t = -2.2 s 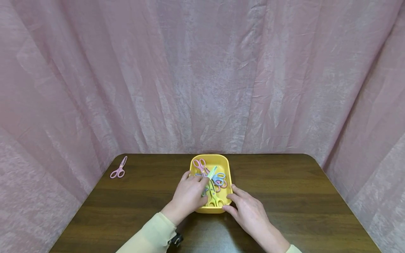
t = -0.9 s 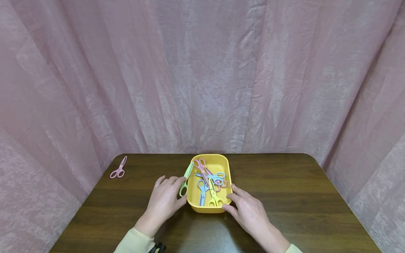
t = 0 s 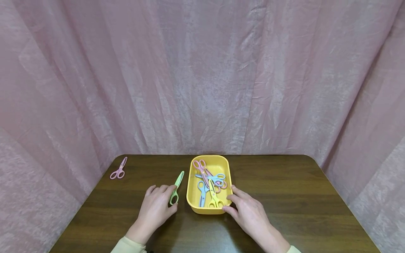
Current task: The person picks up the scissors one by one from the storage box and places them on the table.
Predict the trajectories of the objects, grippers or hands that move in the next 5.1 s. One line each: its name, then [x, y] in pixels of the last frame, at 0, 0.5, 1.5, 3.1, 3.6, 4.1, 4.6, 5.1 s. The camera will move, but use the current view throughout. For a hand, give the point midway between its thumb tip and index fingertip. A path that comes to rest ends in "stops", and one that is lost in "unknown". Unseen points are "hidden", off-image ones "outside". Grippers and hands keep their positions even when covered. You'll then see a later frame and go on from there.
green scissors: [176, 188] [173, 194] [171, 197] [170, 197] [170, 196] [170, 196] [168, 194] [164, 192]
left hand: [174, 195] [171, 200] [169, 206] [174, 212] [173, 212] [173, 211] [171, 210] [168, 206]

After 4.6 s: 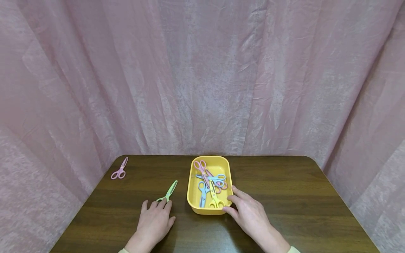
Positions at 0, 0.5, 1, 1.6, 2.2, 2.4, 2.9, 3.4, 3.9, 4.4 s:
green scissors: [168, 195] [165, 192] [161, 187] [155, 182] [151, 178] [149, 176] [143, 172] [139, 170] [137, 168] [136, 168]
left hand: [171, 210] [169, 206] [164, 200] [160, 194] [155, 188] [154, 186] [149, 181] [146, 177] [144, 175] [143, 174]

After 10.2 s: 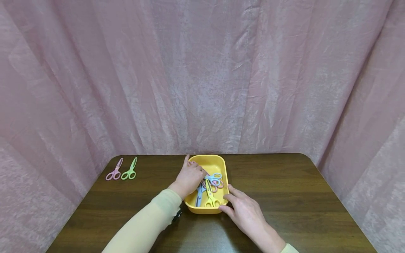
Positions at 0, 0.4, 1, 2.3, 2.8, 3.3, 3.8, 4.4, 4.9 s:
pink scissors: [200, 171] [200, 172] [200, 173] [195, 174] [189, 176] [183, 179] [176, 185] [175, 188] [173, 187]
left hand: [201, 176] [198, 177] [197, 179] [191, 174] [186, 176] [181, 180] [177, 185] [176, 186] [172, 187]

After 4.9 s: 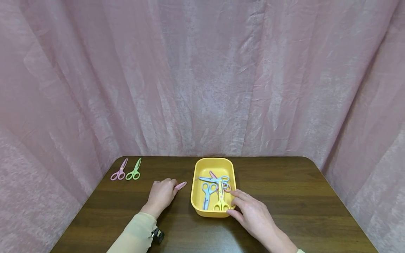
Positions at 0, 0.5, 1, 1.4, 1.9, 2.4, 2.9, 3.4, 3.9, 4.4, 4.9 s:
pink scissors: [177, 188] [176, 188] [175, 189] [175, 189] [174, 190] [173, 191] [173, 192] [170, 189] [167, 184] [162, 179] [157, 173]
left hand: [176, 188] [175, 188] [174, 193] [174, 196] [175, 200] [175, 204] [175, 205] [173, 202] [171, 196] [167, 189] [163, 181]

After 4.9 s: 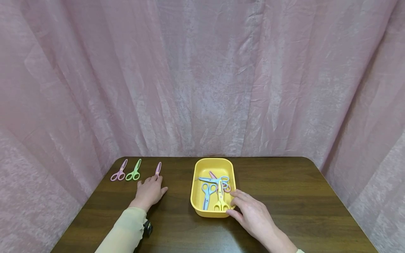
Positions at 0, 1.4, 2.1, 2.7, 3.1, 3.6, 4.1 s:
pink scissors: [157, 174] [151, 169] stops

